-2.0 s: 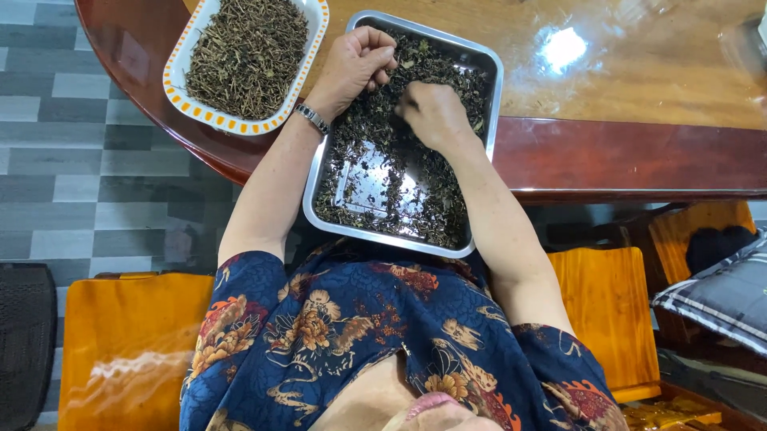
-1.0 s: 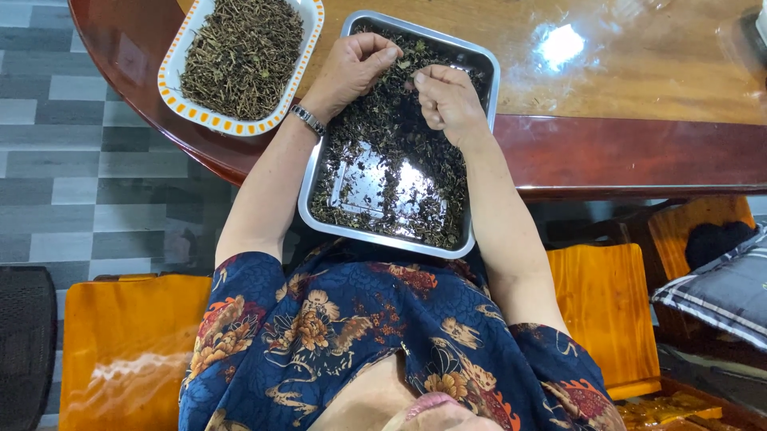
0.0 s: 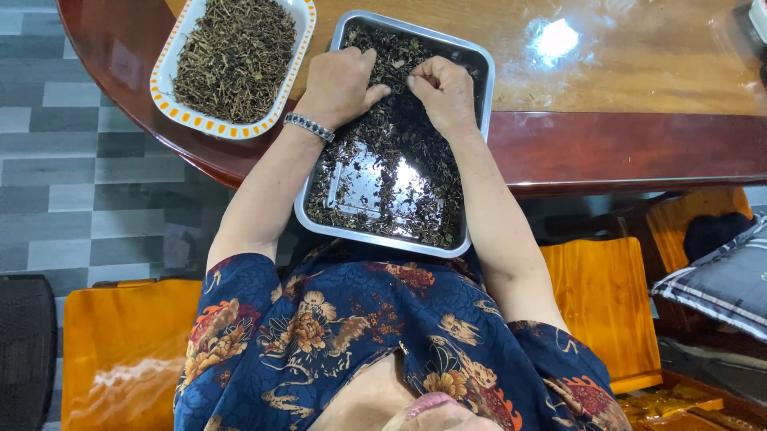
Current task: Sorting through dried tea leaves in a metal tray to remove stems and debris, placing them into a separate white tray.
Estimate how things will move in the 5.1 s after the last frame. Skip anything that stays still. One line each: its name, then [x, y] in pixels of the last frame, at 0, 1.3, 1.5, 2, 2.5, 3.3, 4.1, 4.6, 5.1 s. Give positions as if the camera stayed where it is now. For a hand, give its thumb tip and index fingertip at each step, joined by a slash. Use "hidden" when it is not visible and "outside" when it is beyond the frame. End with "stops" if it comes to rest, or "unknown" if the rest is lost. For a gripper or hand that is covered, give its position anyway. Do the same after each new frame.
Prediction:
dark dried tea leaves: [397, 114] [397, 114] [397, 114] [397, 114] [399, 113] [401, 113] [397, 110] [395, 110] [411, 98]
left hand: [394, 95]/[365, 69] [380, 59]/[376, 61] [379, 71]/[380, 70] [398, 95]/[386, 80] [388, 82]/[376, 89] [387, 61]/[368, 75] [384, 69]/[379, 69] stops
right hand: [409, 79]/[412, 85] [428, 61]/[424, 75] [420, 73]/[417, 68] [417, 71]/[415, 73] [407, 80]/[411, 71] [424, 90]/[425, 81] [410, 114]/[413, 111] [420, 91]/[414, 88] [355, 153]/[343, 136]

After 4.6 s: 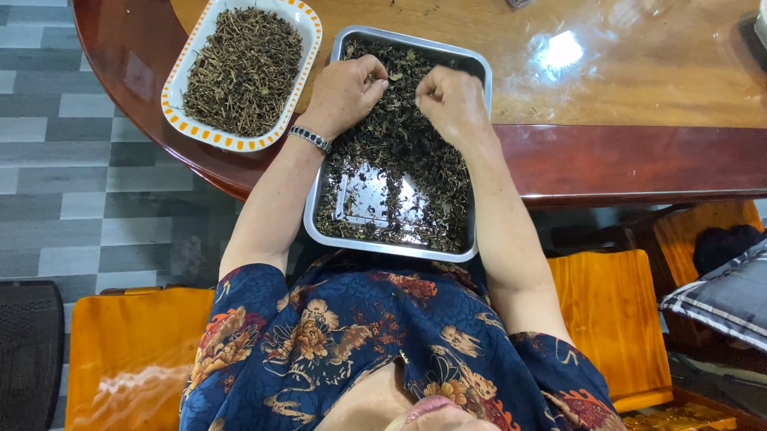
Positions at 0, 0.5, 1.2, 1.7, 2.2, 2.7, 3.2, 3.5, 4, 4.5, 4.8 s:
dark dried tea leaves: [398, 123] [413, 112] [406, 126] stops
left hand: [386, 83]/[382, 81] [385, 79]/[382, 80] [387, 85]/[387, 87] [385, 101]/[374, 88] [391, 94]/[384, 96] [402, 87]/[401, 87] [399, 84]/[384, 102] [401, 95]/[375, 107] [403, 86]/[400, 102] [400, 99]/[402, 96] [400, 111]/[399, 109]
right hand: [423, 104]/[416, 102] [358, 165]/[347, 148] [426, 95]/[421, 92] [423, 97]/[419, 96] [422, 96]/[417, 93] [420, 92]/[413, 91] [416, 96]/[410, 84] [405, 104]/[401, 97] [417, 99]/[410, 100] [420, 104]/[417, 107] [431, 91]/[432, 104]

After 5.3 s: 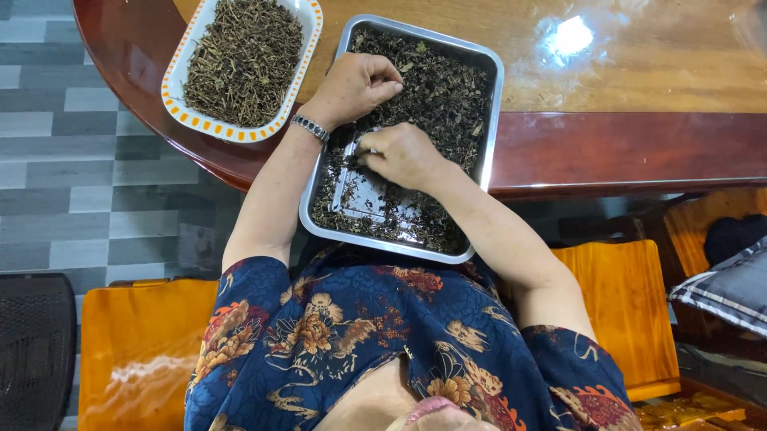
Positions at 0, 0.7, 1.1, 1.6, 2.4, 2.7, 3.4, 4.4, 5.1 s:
dark dried tea leaves: [416, 108] [400, 114] [400, 114] [398, 115] [411, 115] stops
left hand: [400, 88]/[398, 89] [397, 87]/[396, 89] [394, 78]/[396, 77] [392, 78]/[395, 81] [401, 118]/[391, 112] [394, 117]/[393, 112] [396, 85]/[391, 86] [252, 15]/[255, 10] [360, 6]/outside
right hand: [361, 157]/[369, 163] [415, 91]/[416, 98] [418, 100]/[410, 103] [404, 110]/[402, 107] [422, 86]/[420, 84] [421, 87]/[419, 84] [418, 87]/[420, 88] outside [276, 116]/[240, 96]

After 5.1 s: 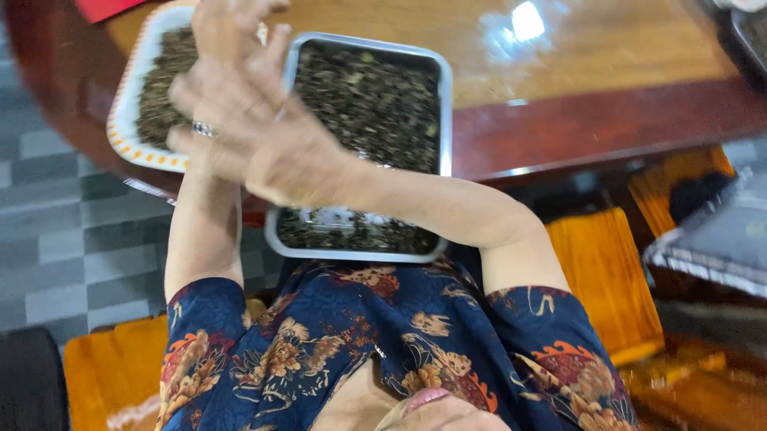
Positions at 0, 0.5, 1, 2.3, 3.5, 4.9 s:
dark dried tea leaves: [366, 105] [366, 105] [366, 105] [359, 114] [356, 123] [357, 138]
left hand: [285, 27]/[282, 7] [409, 87]/[412, 80] [382, 98]/[368, 107] [338, 108]/[358, 86] [324, 88]/[333, 78] [325, 81]/[330, 75]
right hand: [217, 147]/[173, 135] [325, 112]/[316, 103] [360, 157]/[364, 87] [377, 111]/[368, 90] [391, 159]/[391, 149] [370, 104]/[366, 100]

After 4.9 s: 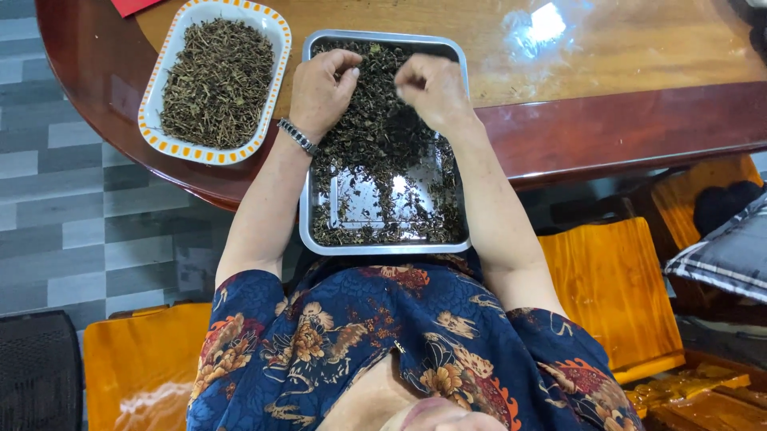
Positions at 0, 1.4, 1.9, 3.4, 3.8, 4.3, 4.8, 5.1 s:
left hand: [357, 68]/[362, 62] [403, 109]/[403, 97] [388, 86]/[383, 89] [377, 77]/[376, 75] [375, 76]/[377, 73] [348, 65]/[361, 54] [356, 74]/[366, 59] [379, 76]/[376, 56]
right hand: [400, 92]/[397, 87] [388, 109]/[394, 114] [422, 114]/[420, 110] [406, 140]/[413, 131] [421, 112]/[423, 119] [404, 47]/[402, 60] [389, 72]/[391, 75] [385, 66]/[391, 73]

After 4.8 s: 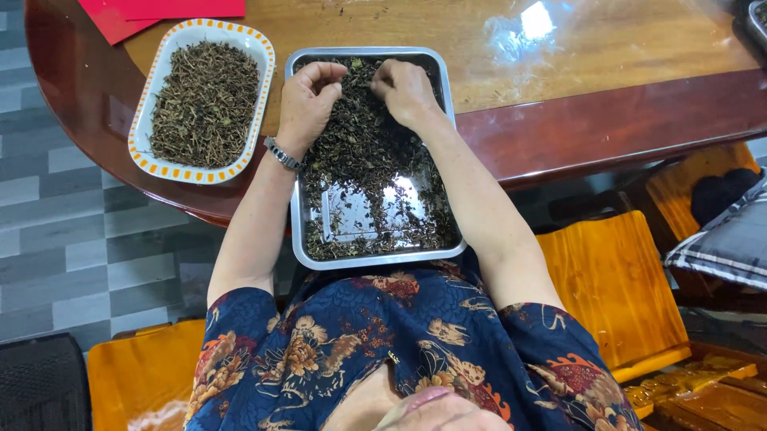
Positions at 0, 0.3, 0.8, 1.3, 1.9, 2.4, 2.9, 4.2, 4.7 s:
left hand: [337, 87]/[347, 72] [359, 88]/[356, 69] [332, 63]/[331, 76] [337, 64]/[328, 70] [320, 70]/[322, 60] [313, 58]/[317, 54] [309, 55]/[343, 64] [358, 90]/[355, 73] [351, 82]/[348, 82]
right hand: [372, 83]/[374, 86] [366, 78]/[371, 85] [390, 75]/[395, 75] [374, 76]/[380, 84] [364, 131]/[366, 114] [370, 92]/[372, 69] [354, 42]/[331, 35] [351, 95]/[353, 98] [369, 91]/[362, 84]

